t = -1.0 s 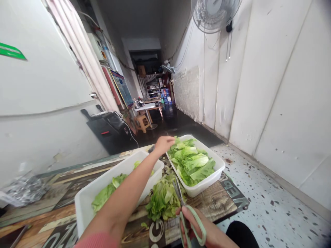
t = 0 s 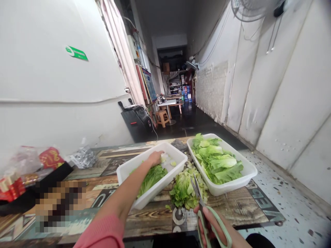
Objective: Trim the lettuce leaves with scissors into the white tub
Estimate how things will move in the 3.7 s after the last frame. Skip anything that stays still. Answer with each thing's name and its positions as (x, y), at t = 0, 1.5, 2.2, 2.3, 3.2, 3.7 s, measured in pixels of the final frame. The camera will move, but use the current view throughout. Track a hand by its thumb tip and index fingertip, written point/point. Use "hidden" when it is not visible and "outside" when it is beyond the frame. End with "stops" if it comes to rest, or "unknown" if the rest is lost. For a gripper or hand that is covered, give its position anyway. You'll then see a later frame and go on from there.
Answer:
green-handled scissors: (204, 212) (203, 200) (212, 212) (212, 211) (207, 206) (204, 203)
small pale lettuce leaf: (163, 158) (210, 174) (204, 142) hidden hidden hidden
small lettuce piece: (173, 163) (173, 163) (173, 163) (173, 163) (167, 153) (189, 171)
left hand: (160, 161)/(163, 158) (194, 171)/(187, 171) (192, 144)/(196, 140) (178, 151)/(181, 149) (167, 155)/(169, 153) (190, 172)/(188, 169)
right hand: (204, 206)/(195, 211) (198, 184)/(194, 195) (211, 201)/(200, 207) (211, 202)/(200, 206) unknown

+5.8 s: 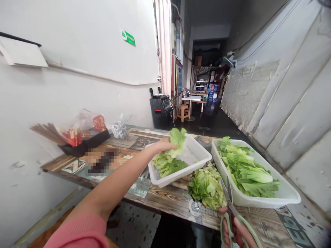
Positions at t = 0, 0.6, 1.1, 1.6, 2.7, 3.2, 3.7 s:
green-handled scissors: hidden hidden (225, 215) (234, 209) (240, 225) (233, 222) (232, 219)
ruffled lettuce leaf: (177, 140) (183, 155) hidden hidden hidden hidden hidden
broad lettuce leaf: (164, 163) (167, 161) (191, 152) (212, 173) (242, 177) (246, 168) (246, 168)
left hand: (178, 149)/(177, 144) (175, 152)/(171, 150) (189, 149)/(186, 145) (212, 173)/(205, 163) (236, 175)/(249, 178) (184, 159)/(184, 157) (191, 157)/(195, 156)

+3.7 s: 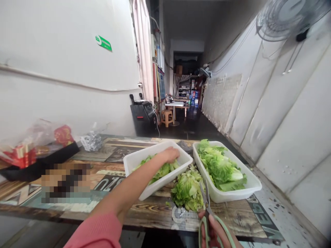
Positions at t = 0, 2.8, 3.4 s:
green-handled scissors: (209, 216) (209, 223) (211, 209)
narrow lettuce leaf: (173, 165) (171, 165) (190, 182)
left hand: (173, 162)/(177, 161) (176, 162)/(174, 162) (204, 179)/(200, 181)
right hand: (209, 214)/(199, 217) (208, 220)/(196, 222) (204, 204)/(202, 210)

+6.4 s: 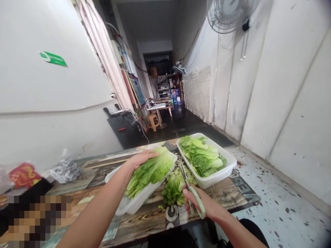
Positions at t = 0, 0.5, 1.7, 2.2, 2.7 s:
green-handled scissors: (190, 192) hidden (200, 203) (194, 204) (188, 204)
large lettuce leaf: (154, 167) (172, 176) (205, 154) (200, 151) (200, 151)
left hand: (161, 154)/(163, 155) (182, 165)/(180, 167) (207, 148)/(206, 140) (166, 152)/(168, 151) (160, 163)/(161, 162)

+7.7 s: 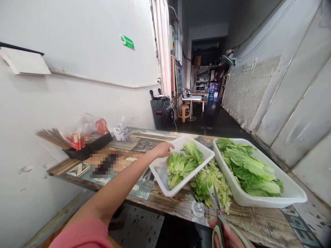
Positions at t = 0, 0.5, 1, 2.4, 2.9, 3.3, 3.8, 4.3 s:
green-handled scissors: hidden hidden (228, 202) (229, 196) (234, 203) (231, 201) (244, 222) (236, 218)
frilly lettuce leaf: (177, 163) (178, 160) (201, 161) (211, 166) (209, 163) (230, 165) (255, 168) (251, 166)
left hand: (170, 155)/(174, 149) (180, 153)/(179, 155) (203, 150)/(199, 158) (216, 170)/(209, 166) (210, 163)/(204, 160) unknown

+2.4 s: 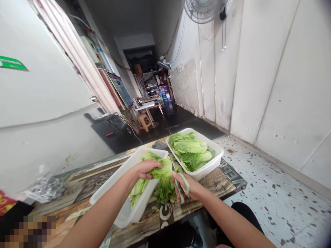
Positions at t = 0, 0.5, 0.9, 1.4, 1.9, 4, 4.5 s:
green-handled scissors: (179, 183) (180, 187) (181, 186) (188, 197) (186, 197) (184, 199) hidden
frilly lettuce leaf: (160, 167) (158, 164) (177, 156) (195, 148) (192, 148) stops
pale lettuce leaf: hidden hidden hidden hidden (140, 178) (173, 127) (185, 137)
left hand: (165, 168)/(160, 167) (159, 164)/(155, 164) unknown
right hand: (172, 171)/(173, 181) (176, 177)/(173, 187) (178, 173)/(173, 188) (186, 197)/(179, 212) (183, 197)/(177, 203) (184, 194)/(176, 212) unknown

